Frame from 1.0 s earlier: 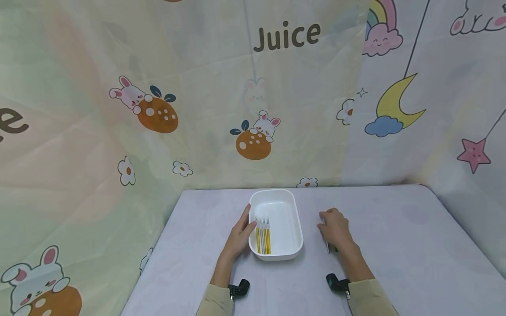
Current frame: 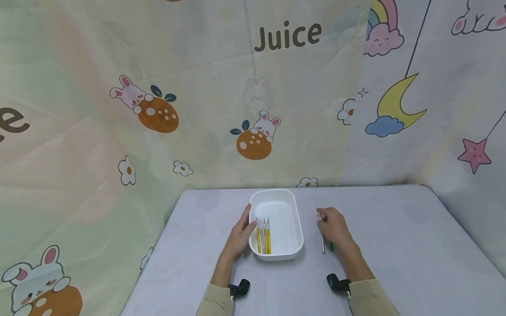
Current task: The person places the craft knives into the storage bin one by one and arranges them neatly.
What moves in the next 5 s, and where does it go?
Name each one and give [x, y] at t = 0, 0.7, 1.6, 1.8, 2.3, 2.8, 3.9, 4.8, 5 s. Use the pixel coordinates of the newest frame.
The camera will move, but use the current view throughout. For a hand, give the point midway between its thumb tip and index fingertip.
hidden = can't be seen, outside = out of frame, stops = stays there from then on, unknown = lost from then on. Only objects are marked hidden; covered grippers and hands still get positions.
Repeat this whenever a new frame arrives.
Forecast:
silver craft knife: [322, 233] [315, 229] [304, 222] [298, 221] [286, 223] [279, 226] [273, 231] stops
right hand: [320, 216] [317, 209] [306, 203] [299, 204] [286, 208] [277, 210] [272, 219] [270, 227] [270, 228]

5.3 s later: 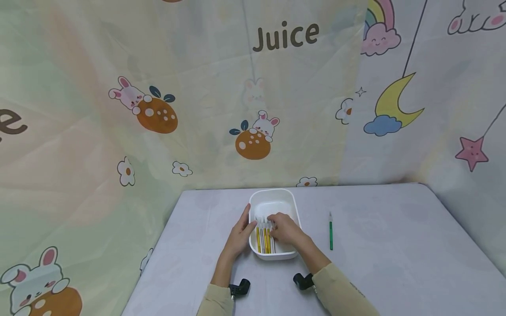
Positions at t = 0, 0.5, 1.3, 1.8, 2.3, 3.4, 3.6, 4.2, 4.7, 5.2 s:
right hand: [270, 228] [270, 228] [274, 213] [288, 207] [305, 206] [324, 207] [325, 209] [326, 216] [325, 219] [329, 217]

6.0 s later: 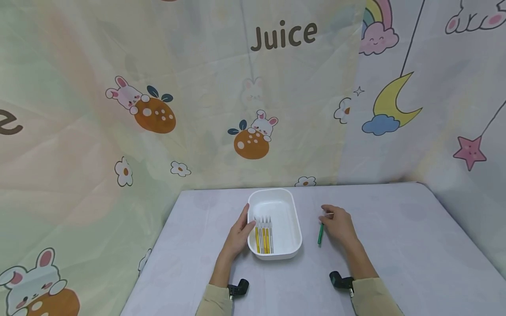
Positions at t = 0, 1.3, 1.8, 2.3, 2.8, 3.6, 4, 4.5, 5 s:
green craft knife: [322, 227] [297, 222] [291, 224] [283, 226] [275, 228] [275, 233] stops
right hand: [324, 214] [300, 207] [291, 209] [283, 212] [275, 213] [272, 220] [271, 222] [270, 226] [271, 228]

